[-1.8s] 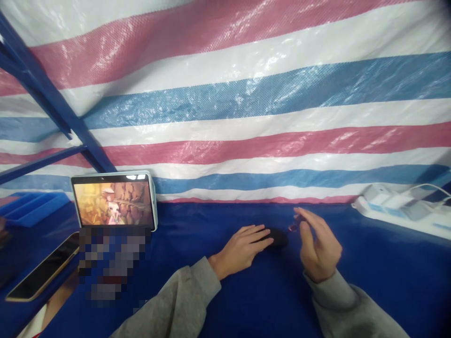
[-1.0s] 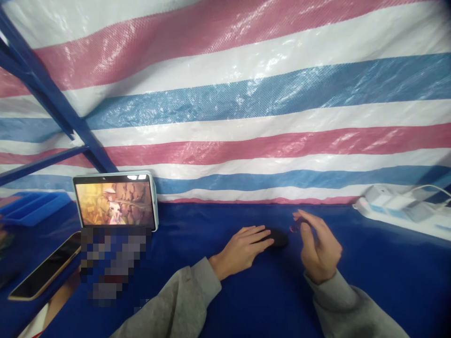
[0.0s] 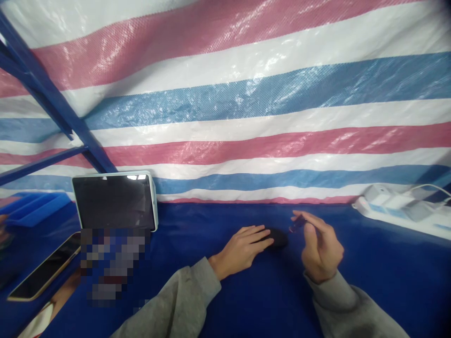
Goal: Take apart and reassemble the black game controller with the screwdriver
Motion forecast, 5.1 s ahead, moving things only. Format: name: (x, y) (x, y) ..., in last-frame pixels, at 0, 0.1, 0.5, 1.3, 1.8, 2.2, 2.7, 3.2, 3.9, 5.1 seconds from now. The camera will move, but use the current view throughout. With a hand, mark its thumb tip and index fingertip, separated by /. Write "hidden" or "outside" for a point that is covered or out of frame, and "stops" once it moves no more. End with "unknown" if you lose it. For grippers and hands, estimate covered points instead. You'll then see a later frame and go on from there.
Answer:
small red and clear screwdriver: (293, 227) (294, 227) (294, 228) (293, 227) (294, 227) (293, 228) (294, 229) (294, 228) (295, 227) (285, 259)
left hand: (262, 248)/(274, 242) (263, 248)/(274, 242) (263, 248)/(274, 241) (263, 248)/(275, 242) (263, 248)/(274, 242) (263, 248)/(274, 242) (263, 247)/(274, 242) (263, 248)/(274, 241) (263, 248)/(274, 241) (260, 237)/(267, 229)
right hand: (306, 227)/(301, 217) (304, 226)/(301, 217) (303, 226)/(300, 216) (301, 224)/(296, 213) (303, 223)/(295, 212) (297, 223)/(300, 217) (299, 223)/(299, 215) (300, 223)/(299, 214) (303, 225)/(299, 211) (285, 229)/(283, 227)

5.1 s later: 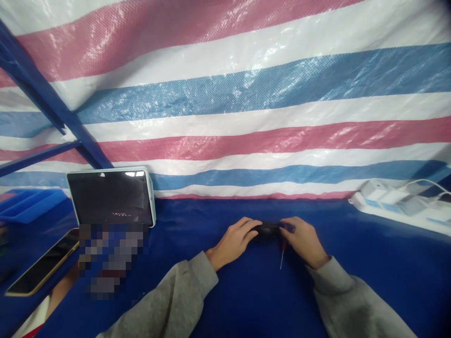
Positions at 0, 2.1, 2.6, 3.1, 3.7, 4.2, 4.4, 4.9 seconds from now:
black mouse-shaped controller: (266, 230) (257, 230) (257, 229) (263, 229) stops
right hand: (282, 224)/(280, 222) (266, 239)/(248, 233) (266, 239)/(249, 232) (265, 240)/(249, 232) (270, 239)/(262, 220) (270, 238)/(262, 220) (270, 238)/(262, 219) (278, 238)/(263, 217)

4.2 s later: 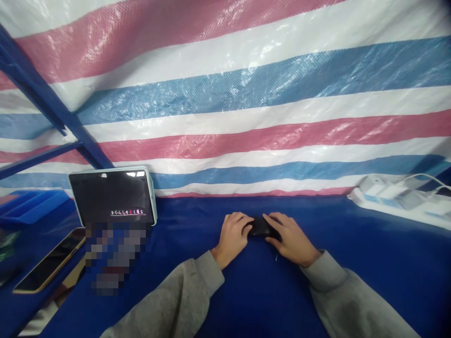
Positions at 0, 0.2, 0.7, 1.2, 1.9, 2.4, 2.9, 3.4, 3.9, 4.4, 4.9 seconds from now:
small red and clear screwdriver: (277, 255) (277, 255) (277, 255) (277, 255) (288, 217) (280, 216) (279, 216) (281, 210) (283, 211) (288, 211) (287, 211)
left hand: (250, 225)/(255, 222) (256, 230)/(258, 221) (258, 236)/(259, 219) (264, 238)/(266, 219) (261, 234)/(264, 220) (261, 236)/(266, 223) (263, 236)/(266, 223) (263, 237)/(266, 223) (262, 237)/(267, 223) (258, 236)/(268, 223) (258, 237)/(269, 224)
right hand: (270, 234)/(261, 216) (270, 234)/(262, 216) (277, 234)/(262, 214) (272, 222)/(266, 216) (289, 203)/(291, 193) (283, 214)/(291, 198) (282, 215)/(288, 200) (279, 205)/(285, 194) (282, 213)/(288, 196) (284, 211)/(295, 195) (288, 211)/(296, 196)

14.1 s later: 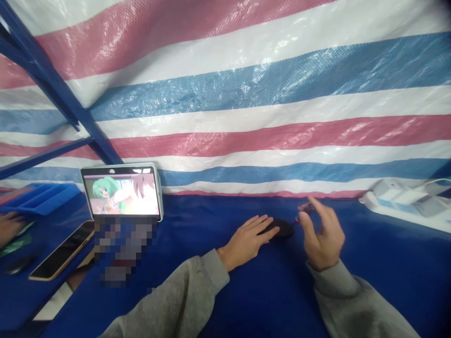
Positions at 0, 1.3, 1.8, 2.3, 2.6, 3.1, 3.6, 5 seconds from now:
black mouse-shaped controller: (280, 228) (262, 244) (267, 244) (270, 243) (271, 244) (266, 244) (265, 235) (267, 229)
small red and clear screwdriver: (301, 216) hidden hidden (287, 226) (285, 224) (288, 223) (294, 224) (270, 253)
left hand: (268, 240)/(279, 229) (248, 252)/(266, 249) (251, 253)/(268, 248) (250, 253)/(271, 248) (248, 253)/(270, 249) (248, 253)/(270, 247) (255, 250)/(265, 235) (258, 228)/(262, 216)

